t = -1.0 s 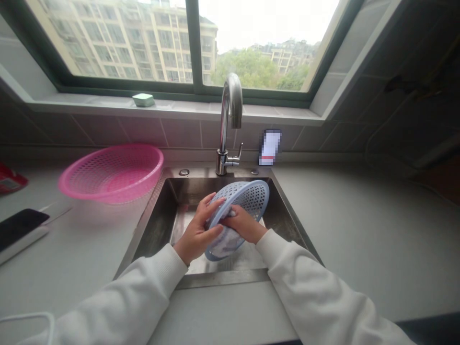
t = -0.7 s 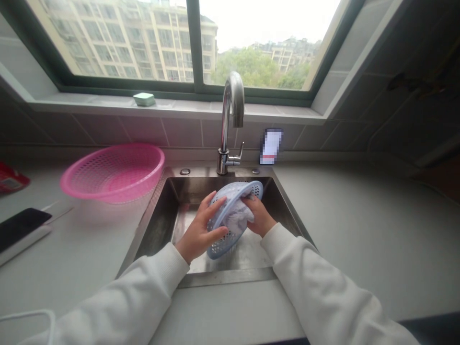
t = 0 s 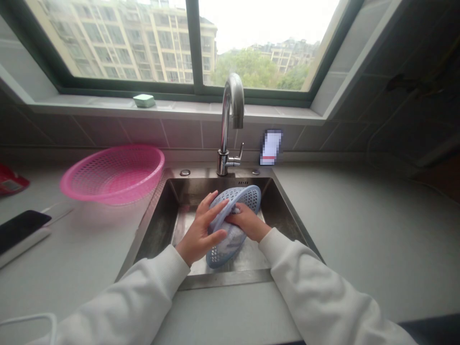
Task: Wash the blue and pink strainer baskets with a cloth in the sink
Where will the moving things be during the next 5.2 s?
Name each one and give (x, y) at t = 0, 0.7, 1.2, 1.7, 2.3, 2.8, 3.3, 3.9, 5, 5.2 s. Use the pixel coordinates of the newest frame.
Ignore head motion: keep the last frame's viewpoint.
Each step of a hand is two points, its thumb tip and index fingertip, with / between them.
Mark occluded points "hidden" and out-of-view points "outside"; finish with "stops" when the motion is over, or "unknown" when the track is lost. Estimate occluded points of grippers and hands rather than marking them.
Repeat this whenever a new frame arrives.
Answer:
blue strainer basket: (233, 222) (231, 221) (233, 214) (235, 212) (234, 210) (234, 209) (234, 209) (238, 207) (232, 215) (234, 215)
white cloth: (229, 241) (228, 247) (228, 246) (229, 237) (230, 225) (235, 220) (233, 223) (228, 240) (234, 218) (226, 243)
left hand: (227, 231)/(229, 203) (228, 227)/(234, 208) (227, 229)/(237, 212) (230, 232)/(237, 211) (231, 234)/(232, 206) (230, 230)/(230, 203) (229, 228)/(227, 200) (230, 228)/(230, 203) (227, 226)/(224, 196) (230, 230)/(229, 199)

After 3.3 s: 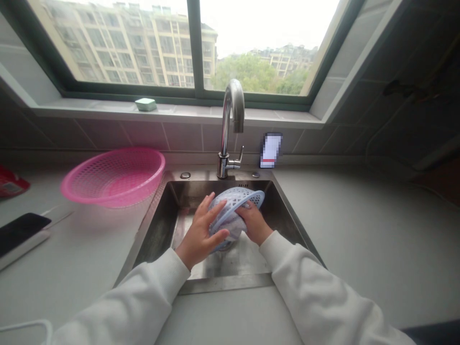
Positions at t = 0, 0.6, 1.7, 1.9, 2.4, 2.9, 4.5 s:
white cloth: (234, 226) (228, 243) (234, 222) (226, 246) (226, 246) (229, 242) (223, 231)
left hand: (229, 231)/(228, 204) (230, 231)/(230, 206) (227, 230)/(224, 199) (230, 233)/(229, 202) (226, 234)/(228, 202) (216, 219)/(222, 198) (208, 202)/(217, 202)
right hand: (228, 209)/(225, 203) (221, 217)/(219, 212) (231, 207)/(228, 202) (223, 219)/(221, 216) (223, 220)/(222, 218) (223, 217)/(222, 215) (222, 214)/(218, 209)

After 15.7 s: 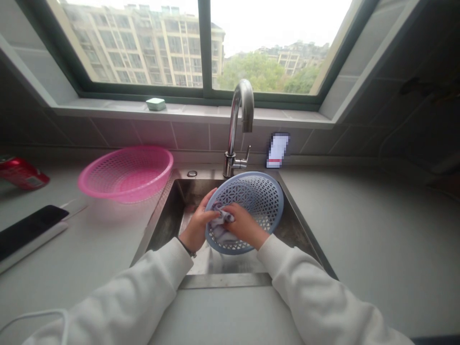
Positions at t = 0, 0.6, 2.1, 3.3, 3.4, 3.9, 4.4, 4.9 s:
blue strainer basket: (244, 213) (241, 215) (248, 222) (245, 219) (245, 221) (242, 215) (247, 219) (242, 215)
white cloth: (221, 222) (249, 197) (227, 217) (238, 203) (232, 206) (237, 225) (231, 207) (250, 204)
left hand: (221, 213)/(218, 189) (220, 216)/(223, 192) (224, 219)/(229, 197) (220, 221)/(224, 194) (221, 222)/(224, 195) (220, 219)/(219, 192) (225, 225)/(224, 194) (223, 221)/(221, 192)
right hand: (224, 222)/(217, 217) (253, 198)/(249, 189) (230, 217)/(222, 211) (242, 205)/(236, 196) (238, 208)/(232, 200) (242, 219)/(237, 219) (236, 208)/(229, 199) (254, 207)/(250, 204)

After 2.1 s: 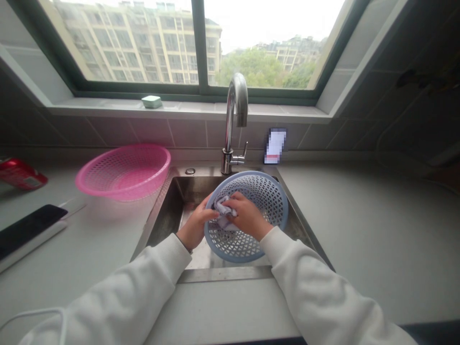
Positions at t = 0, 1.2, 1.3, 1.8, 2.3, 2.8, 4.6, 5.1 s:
blue strainer basket: (246, 217) (243, 214) (243, 216) (240, 210) (244, 214) (240, 210) (264, 214) (286, 229)
white cloth: (225, 213) (236, 199) (230, 202) (235, 220) (229, 203) (248, 200) hidden hidden
left hand: (222, 214)/(226, 192) (218, 216)/(222, 189) (218, 217)/(222, 190) (218, 214)/(217, 188) (223, 219)/(222, 190) (221, 216)/(219, 188) (226, 205)/(229, 203) (223, 201)/(244, 216)
right hand: (228, 213)/(220, 206) (240, 201)/(234, 192) (236, 203)/(230, 196) (240, 214)/(236, 215) (234, 203)/(227, 195) (252, 202)/(249, 200) unknown

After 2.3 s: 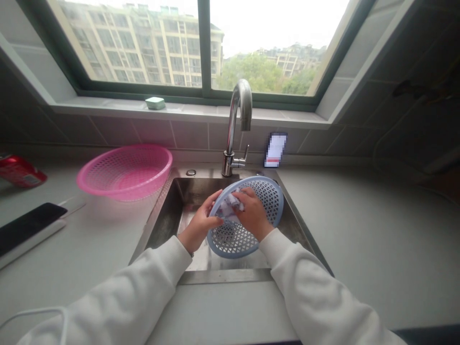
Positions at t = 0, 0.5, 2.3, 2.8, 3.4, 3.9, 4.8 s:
blue strainer basket: (245, 217) (240, 213) (265, 217) (286, 232) (237, 203) (222, 211) (225, 220)
white cloth: (230, 205) (248, 202) hidden hidden (296, 188) (252, 200) (245, 205)
left hand: (224, 222)/(223, 192) (222, 218)/(220, 190) (227, 207)/(229, 205) (224, 203)/(245, 219) (199, 192)/(211, 190) (214, 200)/(211, 211) (223, 209)/(217, 223)
right hand: (234, 206)/(228, 197) (253, 205)/(249, 202) unknown

